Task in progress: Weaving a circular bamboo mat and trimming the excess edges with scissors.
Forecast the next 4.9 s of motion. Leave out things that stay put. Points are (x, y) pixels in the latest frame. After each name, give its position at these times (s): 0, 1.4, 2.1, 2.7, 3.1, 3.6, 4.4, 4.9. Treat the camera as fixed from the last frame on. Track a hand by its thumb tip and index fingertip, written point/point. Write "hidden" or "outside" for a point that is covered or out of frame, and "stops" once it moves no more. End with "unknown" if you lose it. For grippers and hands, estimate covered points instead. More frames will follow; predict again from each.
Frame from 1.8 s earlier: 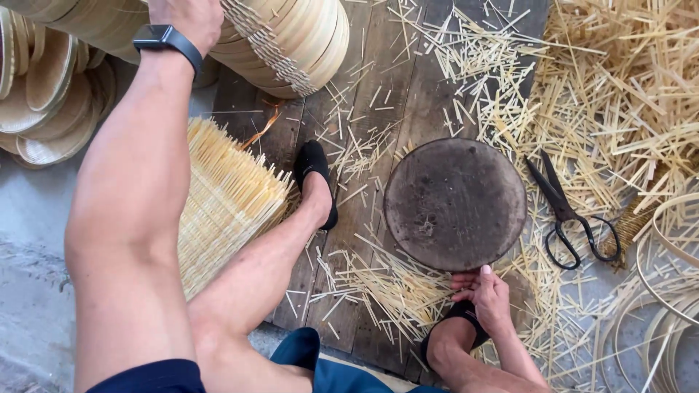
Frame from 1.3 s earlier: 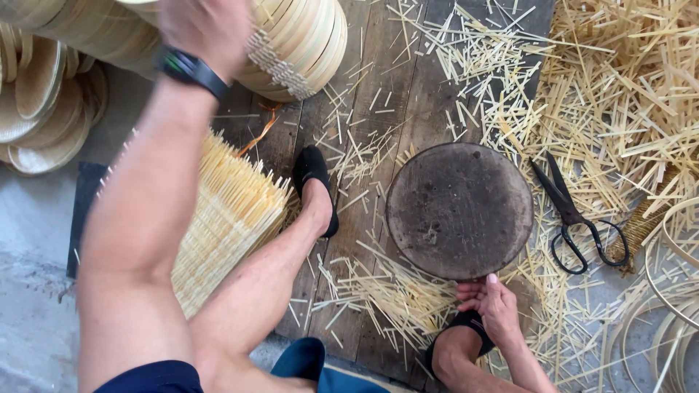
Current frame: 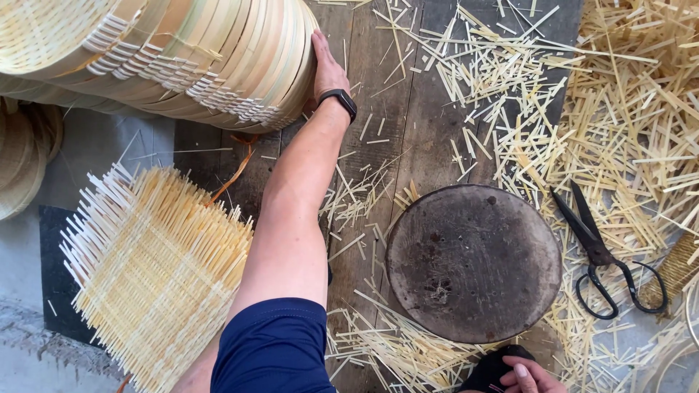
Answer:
square woven bamboo mat: (153, 278) (164, 277) outside (486, 253) (481, 242) (458, 226) (504, 262) (504, 262)
thin bamboo hoop: hidden hidden hidden hidden outside outside outside (662, 324)
left hand: (314, 97)/(327, 58) (238, 309)/(195, 269) (198, 378)/(198, 370) (403, 227)/(377, 204) (393, 222)/(388, 213) (381, 220)/(374, 210) (422, 199)/(384, 171) (610, 370)/(636, 357)
right hand: (520, 364)/(511, 359) (486, 300)/(477, 310) (505, 314)/(489, 310) (544, 283)/(549, 263) (543, 273)/(551, 257) outside outside outside

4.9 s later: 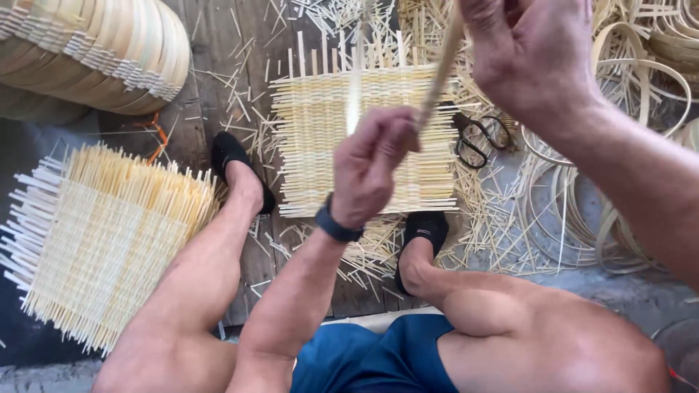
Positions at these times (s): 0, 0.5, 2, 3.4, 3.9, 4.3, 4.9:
square woven bamboo mat: (366, 136) (366, 136) (366, 136) (366, 136) (366, 136) (373, 109) (358, 119)
thin bamboo hoop: (404, 71) (447, 208) (363, 131) (368, 140) (362, 135) (371, 132) (359, 133)
left hand: (404, 132)/(416, 117) (311, 77)/(382, 140) (279, 127)/(283, 128) (304, 154)/(299, 152) (313, 123)/(299, 110) (357, 74)/(355, 72) (349, 72)/(340, 89)
right hand: (458, 3)/(470, 32) (369, 132)/(429, 112) (435, 120)/(437, 105) (430, 129)/(436, 128) (386, 155)/(400, 125) (346, 199)/(342, 161) (361, 74)/(365, 80)

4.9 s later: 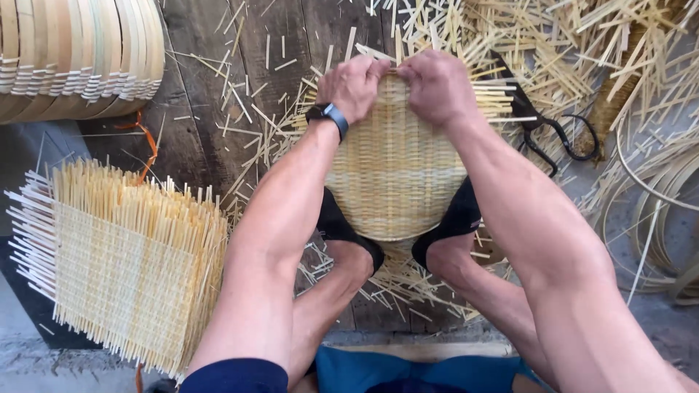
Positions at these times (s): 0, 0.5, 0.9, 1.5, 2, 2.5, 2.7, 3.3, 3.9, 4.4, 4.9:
square woven bamboo mat: (393, 153) (393, 151) (396, 155) (390, 168) (392, 157) (388, 159) (402, 130) (402, 157) (403, 171) (390, 171) (390, 177)
thin bamboo hoop: (393, 153) (394, 151) (396, 155) (394, 166) (392, 157) (389, 161) (404, 131) hidden hidden hidden hidden
round dark wooden mold: hidden hidden hidden hidden hidden hidden hidden (402, 160) (401, 171) (390, 170) (390, 176)
large black scissors: (531, 118) (531, 118) (531, 118) (531, 118) (531, 118) (531, 118) (531, 118) (528, 131) (577, 151) (484, 191) (503, 168)
left hand: (385, 59)/(371, 79) (382, 51)/(377, 72) (381, 57)/(374, 68) (315, 97)/(325, 121) (271, 114)/(290, 122) (297, 130)/(306, 132) (256, 141)/(286, 130) (398, 208)/(400, 123) (391, 203)/(437, 159) (427, 192)/(391, 136) (416, 212)/(417, 149)
right hand: (402, 68)/(406, 73) (433, 62)/(440, 103) (442, 59)/(439, 82) (331, 90)/(360, 105) (563, 142)/(583, 138) (455, 158)/(464, 159) (534, 139)/(514, 144) (531, 166)/(550, 149) (534, 187)/(539, 200) (459, 216)/(461, 231) (480, 199)/(488, 217)

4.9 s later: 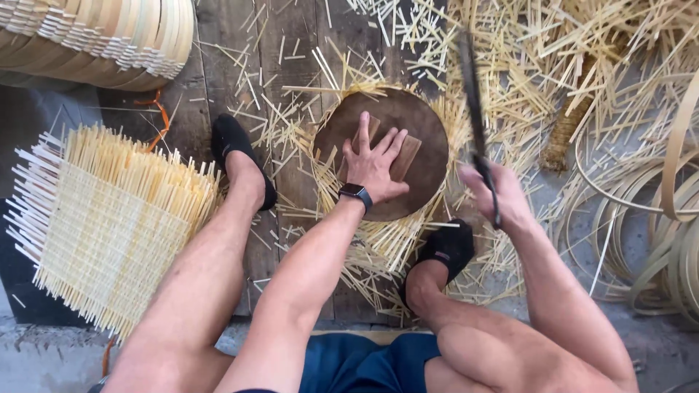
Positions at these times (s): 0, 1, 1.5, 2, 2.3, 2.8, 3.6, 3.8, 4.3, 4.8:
large black scissors: (478, 142) (490, 151) (487, 146) (477, 141) (456, 128) (451, 125) (466, 138) (469, 138) (478, 140) (473, 135)
left hand: (403, 190)/(404, 130) (412, 192)/(408, 129) (386, 208)/(412, 154) (387, 200)/(411, 164) (380, 195)/(408, 171) (371, 202)/(398, 188) (418, 170)/(367, 131) (418, 171)/(367, 132) (414, 187)/(379, 133) (396, 207)/(392, 142)
right hand: (459, 169)/(468, 189) (496, 159)/(512, 165) (494, 156)/(514, 163) (489, 150)/(507, 156) (481, 137)/(495, 133) (472, 141)/(489, 128) (477, 154)/(493, 162) (468, 155)/(499, 154) (488, 144)/(508, 146) (482, 147)/(500, 140)

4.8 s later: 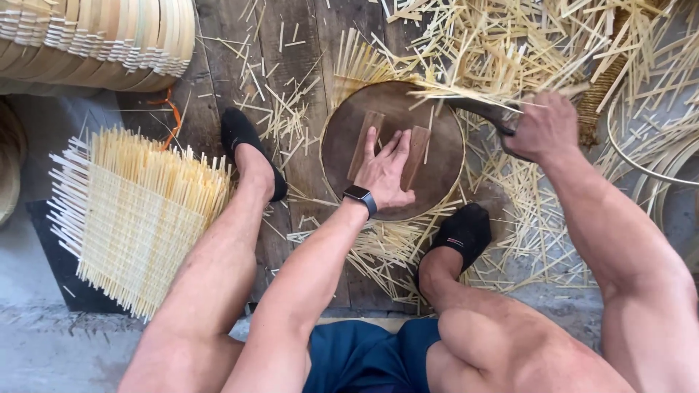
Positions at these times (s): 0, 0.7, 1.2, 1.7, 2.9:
square woven bamboo mat: (393, 150) (391, 152) (385, 153) (384, 156) (385, 164)
thin bamboo hoop: (393, 150) (391, 152) (385, 153) (384, 156) (385, 164)
round dark wooden mold: (393, 150) (391, 153) (385, 154) (384, 156) (385, 164)
large black scissors: (497, 114) (462, 103) (451, 101) (454, 105) (539, 94)
left hand: (411, 197)/(404, 130) (391, 192)/(411, 145) (385, 194)/(410, 165) (380, 197)/(405, 181) (398, 126)/(397, 118)
right hand: (507, 127)/(528, 118) (484, 115)/(504, 104) (477, 121)/(501, 108) (485, 120)/(495, 105) (532, 135)/(582, 117)

